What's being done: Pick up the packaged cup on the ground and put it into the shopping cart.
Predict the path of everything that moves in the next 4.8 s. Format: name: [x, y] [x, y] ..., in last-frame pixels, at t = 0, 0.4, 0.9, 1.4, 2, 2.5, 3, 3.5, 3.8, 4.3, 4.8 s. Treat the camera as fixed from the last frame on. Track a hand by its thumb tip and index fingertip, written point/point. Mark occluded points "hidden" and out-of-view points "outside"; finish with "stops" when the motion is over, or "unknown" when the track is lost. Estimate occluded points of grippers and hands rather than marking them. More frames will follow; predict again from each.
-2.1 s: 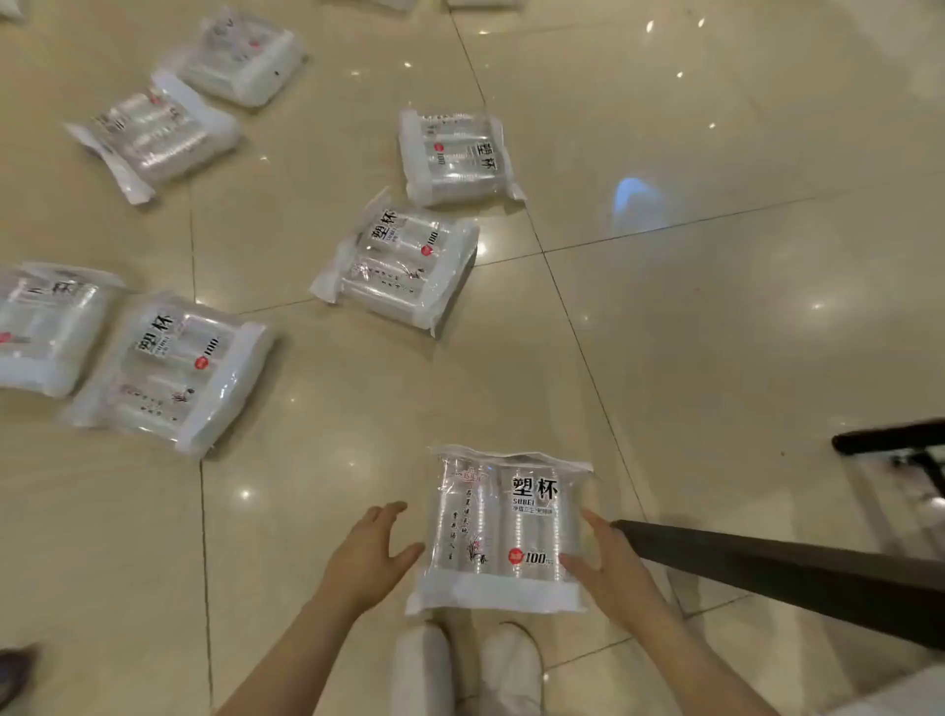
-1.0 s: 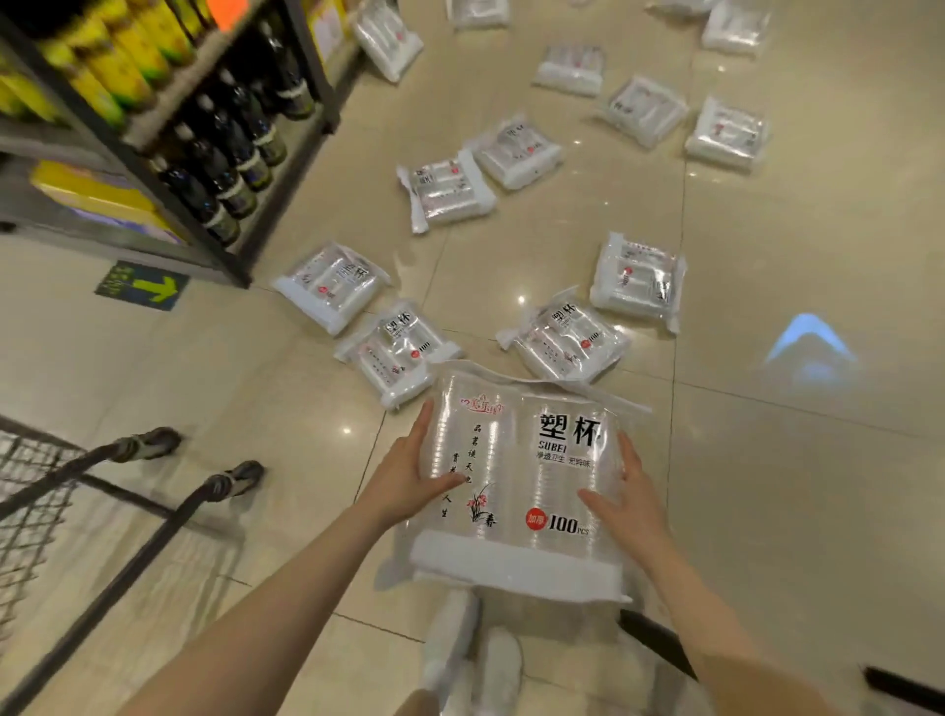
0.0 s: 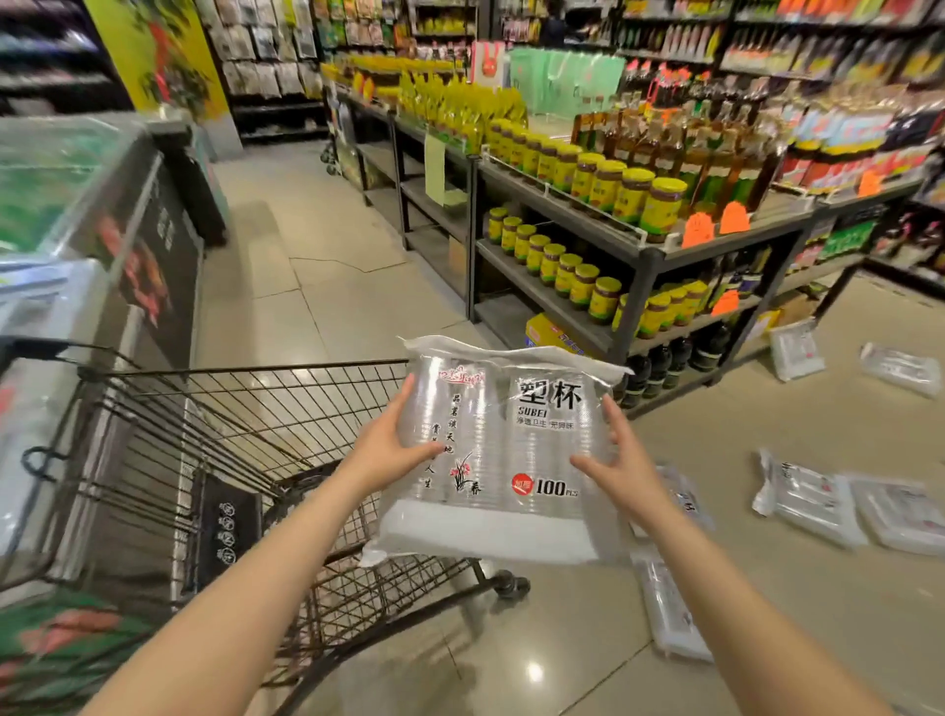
clear pack of plastic cups: [505, 452] [362, 413] [324, 465] [340, 497] [356, 493] stops
left hand: [449, 446]/[412, 370] [321, 421]/[280, 365] [292, 476]/[252, 448] [307, 517]/[293, 487] [378, 408]/[370, 393] [641, 413]/[633, 377] outside outside outside outside outside
right hand: [567, 459]/[602, 397] [423, 415]/[442, 360] [368, 455]/[370, 409] [372, 496]/[375, 449] [431, 407]/[437, 383] [726, 462]/[744, 435] outside outside outside outside outside

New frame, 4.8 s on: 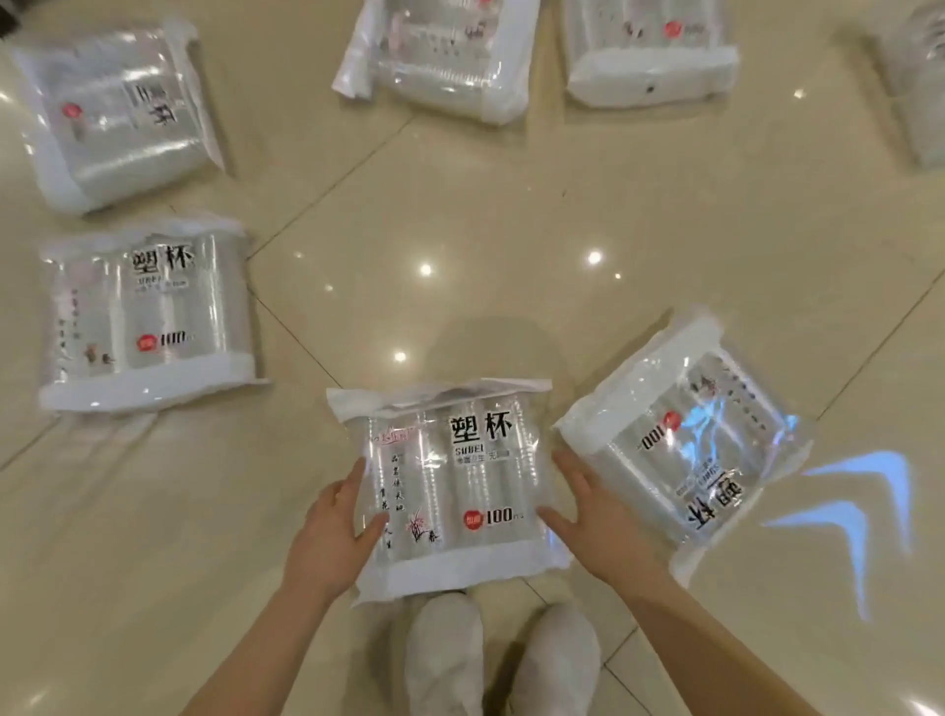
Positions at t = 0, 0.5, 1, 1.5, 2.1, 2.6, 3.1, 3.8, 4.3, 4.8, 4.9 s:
clear pack of plastic cups: [455, 487] [434, 487] hidden hidden hidden hidden hidden hidden hidden hidden hidden
left hand: [383, 508]/[355, 455] [375, 493]/[317, 435] unknown
right hand: [539, 503]/[557, 444] [507, 475]/[531, 406] unknown

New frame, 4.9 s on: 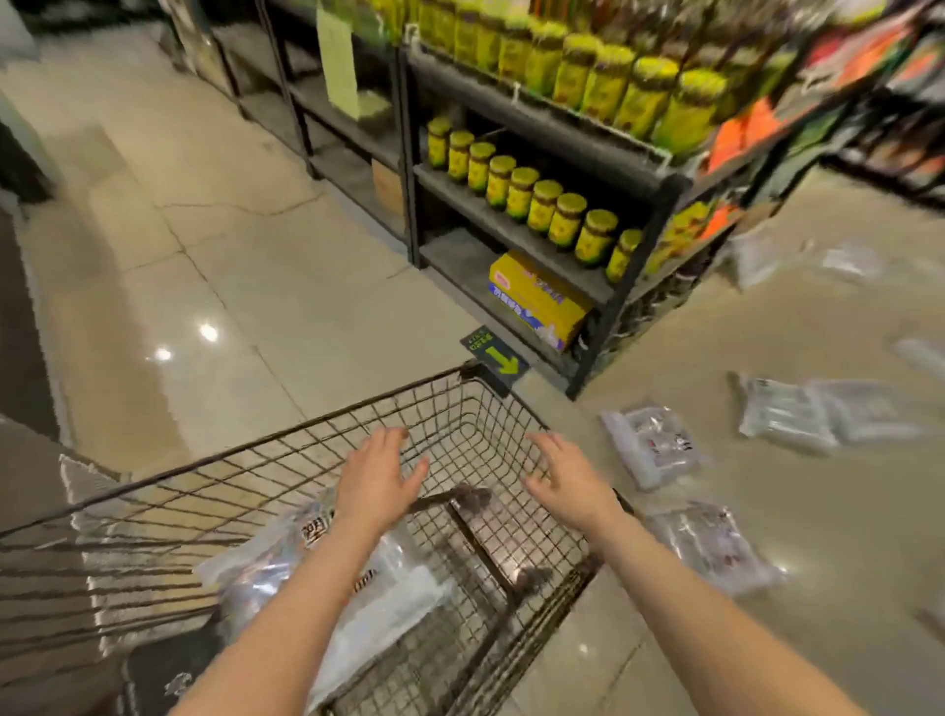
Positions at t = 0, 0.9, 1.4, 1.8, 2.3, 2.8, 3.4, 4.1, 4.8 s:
left hand: [429, 453]/[407, 429] outside outside outside outside outside outside outside outside
right hand: [518, 473]/[526, 426] outside outside outside outside outside outside outside outside

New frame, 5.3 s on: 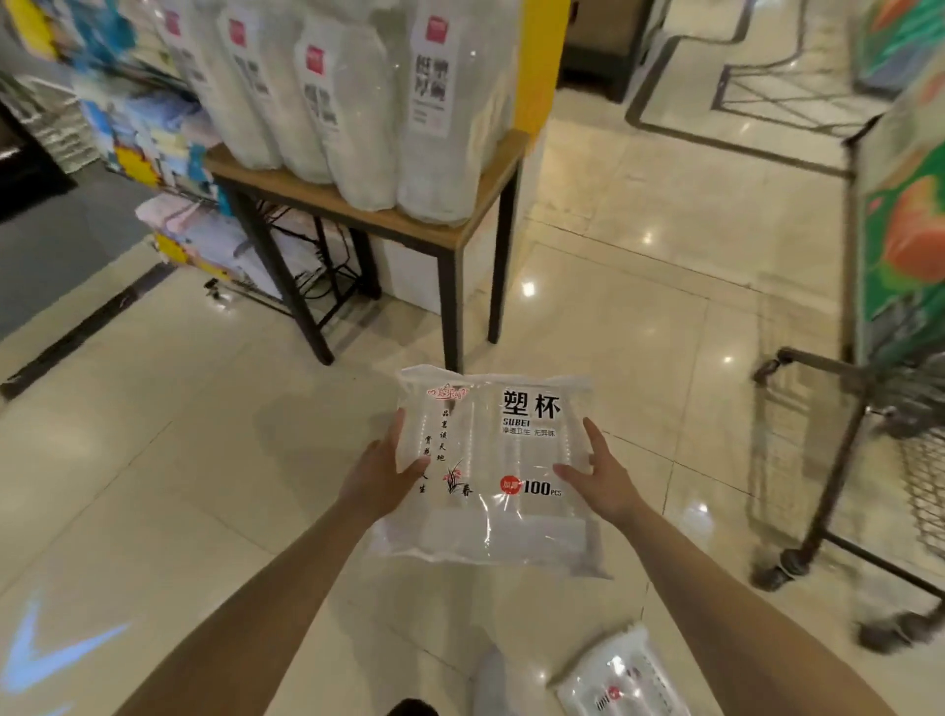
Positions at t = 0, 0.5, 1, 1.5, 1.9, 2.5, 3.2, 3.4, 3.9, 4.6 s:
clear pack of plastic cups: [492, 469] [663, 373] [818, 349] outside outside outside outside outside outside outside
left hand: [428, 455]/[395, 405] [645, 300]/[640, 258] [823, 248]/[836, 215] outside outside outside outside outside outside [857, 549]/[888, 601]
right hand: [554, 465]/[586, 419] [740, 369]/[790, 355] [908, 327]/outside outside outside outside outside outside outside [712, 505]/[665, 550]

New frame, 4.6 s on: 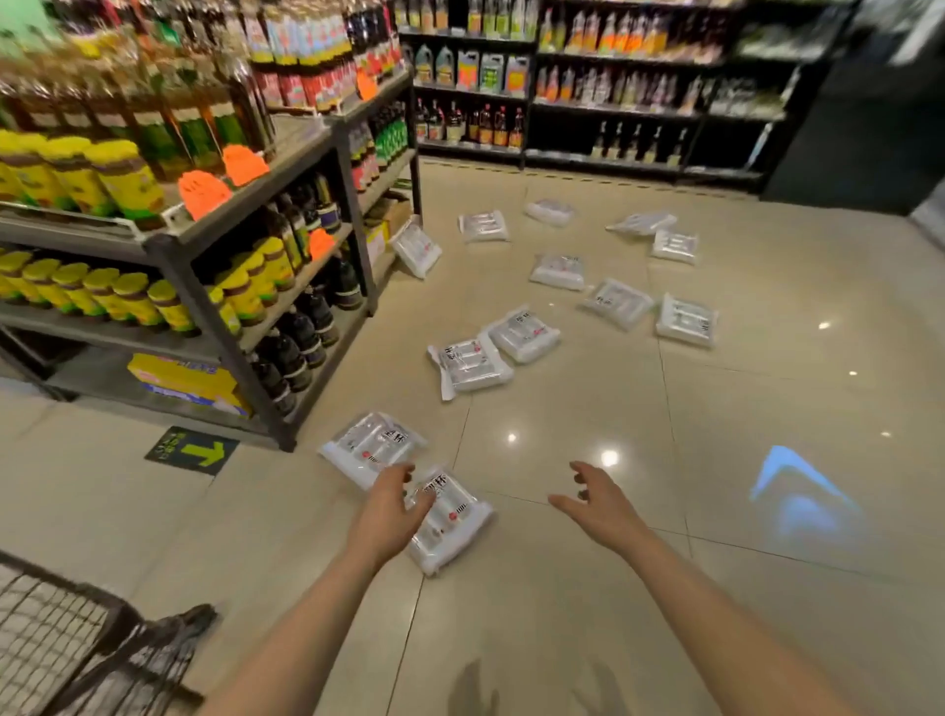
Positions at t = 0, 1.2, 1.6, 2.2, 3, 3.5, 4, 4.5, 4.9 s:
clear pack of plastic cups: [442, 520] [442, 520] [438, 512] [398, 405] [212, 500] outside outside outside outside
left hand: [431, 492]/[411, 469] [424, 525]/[404, 526] [421, 532]/[392, 531] [376, 426]/[328, 438] [175, 572]/[48, 649] outside outside outside outside
right hand: [549, 496]/[571, 463] [479, 478]/[479, 466] [457, 496]/[457, 475] [426, 377]/[420, 356] [265, 433]/[235, 396] outside outside outside outside

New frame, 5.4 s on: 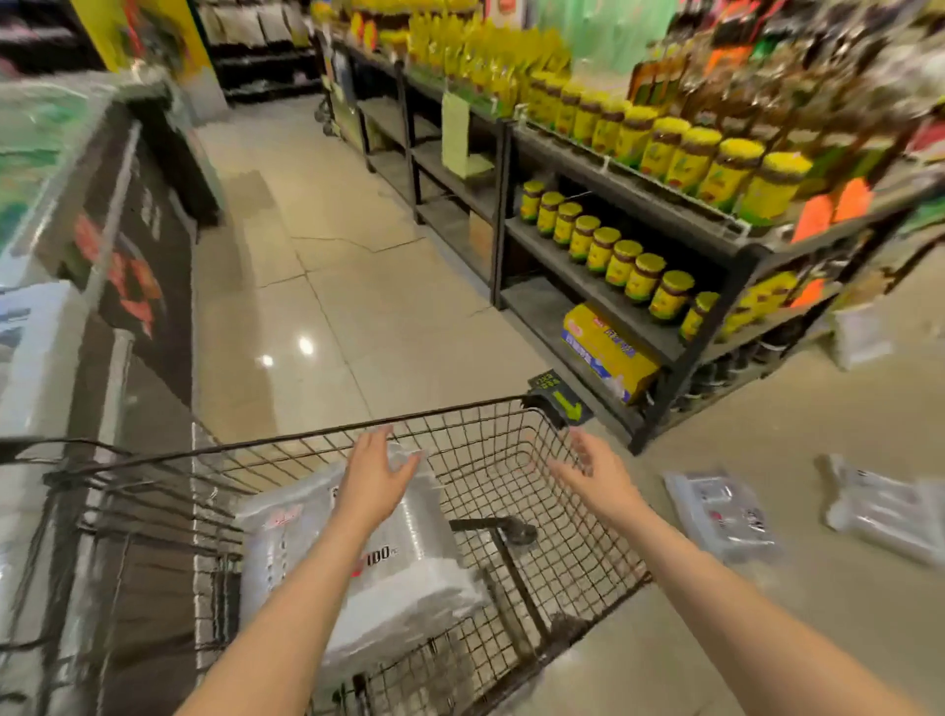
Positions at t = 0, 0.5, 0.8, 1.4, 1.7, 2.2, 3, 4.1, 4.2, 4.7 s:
clear pack of plastic cups: [723, 517] [723, 517] [723, 517] [723, 517] [723, 517] [723, 517] [736, 512] [877, 400] [876, 412] [805, 533]
left hand: [417, 451]/[387, 424] [854, 476]/[805, 437] outside outside/[938, 378] [923, 378]/[887, 361] [808, 412]/[778, 407] [727, 505]/[692, 499] [889, 416]/[830, 411] [897, 426]/[829, 431] [804, 585]/[733, 578]
right hand: [546, 461]/[568, 428] outside outside outside outside [926, 436]/[918, 434] [759, 509]/[757, 491] [899, 371]/[843, 343] [904, 376]/[830, 349] [836, 483]/[758, 425]

